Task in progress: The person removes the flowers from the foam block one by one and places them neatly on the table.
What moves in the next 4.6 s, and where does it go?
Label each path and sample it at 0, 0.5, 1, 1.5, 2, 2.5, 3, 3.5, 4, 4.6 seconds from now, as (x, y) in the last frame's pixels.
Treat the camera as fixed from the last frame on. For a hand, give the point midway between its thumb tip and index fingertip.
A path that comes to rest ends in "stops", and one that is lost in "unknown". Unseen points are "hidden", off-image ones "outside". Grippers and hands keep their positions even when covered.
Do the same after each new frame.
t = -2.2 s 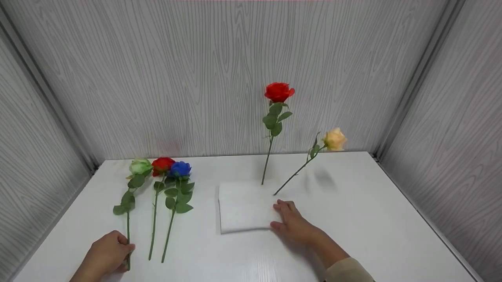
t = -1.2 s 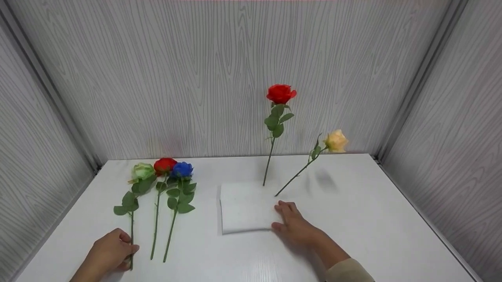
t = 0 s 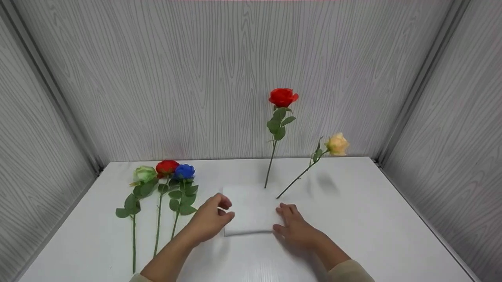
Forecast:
peach yellow rose: (315, 162) (315, 162) (315, 162) (316, 161) (322, 175) (312, 167) (312, 168) (304, 162) (304, 161) (290, 155)
left hand: (229, 206) (264, 196) (275, 190) (279, 187) (285, 190) stops

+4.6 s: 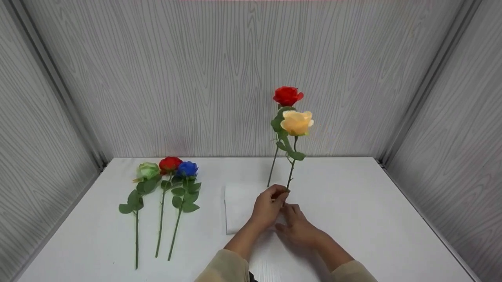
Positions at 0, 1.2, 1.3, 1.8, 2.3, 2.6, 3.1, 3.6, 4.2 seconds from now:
peach yellow rose: (294, 154) (265, 159) (262, 159) (238, 161) (222, 168) (211, 173) (201, 181) (202, 187) (203, 192)
left hand: (285, 189) (262, 200) (258, 200) (237, 203) (220, 210) (208, 214) (194, 220) (192, 228) (192, 230)

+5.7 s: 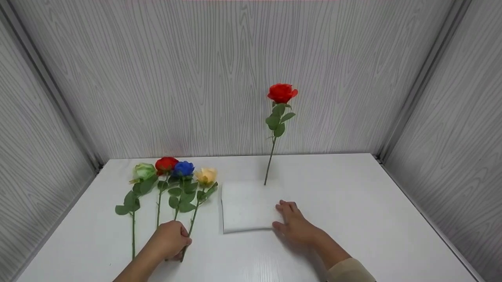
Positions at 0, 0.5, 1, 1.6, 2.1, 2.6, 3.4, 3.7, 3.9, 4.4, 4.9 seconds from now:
red rose: (276, 128) (276, 128) (276, 128) (276, 128) (276, 128) (279, 128) (290, 144) (282, 144) (279, 145) (268, 143) (247, 130)
left hand: (186, 237) (187, 237) (197, 217) (240, 185) (261, 176) (264, 175) (268, 174) (267, 173) stops

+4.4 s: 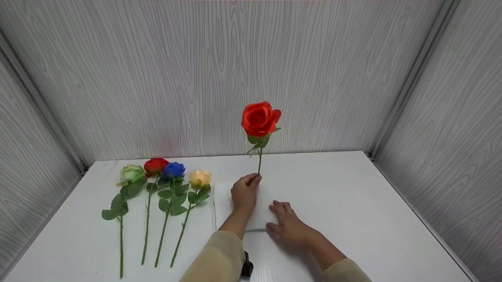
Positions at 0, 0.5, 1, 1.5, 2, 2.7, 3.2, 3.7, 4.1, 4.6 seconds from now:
red rose: (260, 143) (240, 129) (244, 127) (252, 126) (247, 130) (222, 140) (211, 149) (189, 157) (191, 167) (201, 178)
left hand: (257, 172) (257, 170) (258, 172) (253, 177) (243, 184) (216, 199) (204, 209) (185, 220) (181, 228) (186, 235)

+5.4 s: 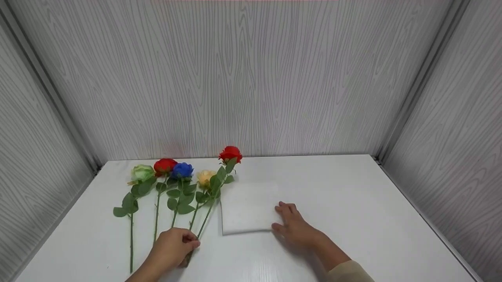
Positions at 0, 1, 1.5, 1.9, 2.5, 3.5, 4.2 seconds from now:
red rose: (217, 189) (215, 193) (211, 193) (208, 193) stops
left hand: (196, 239) (193, 242) (191, 240) (189, 241) stops

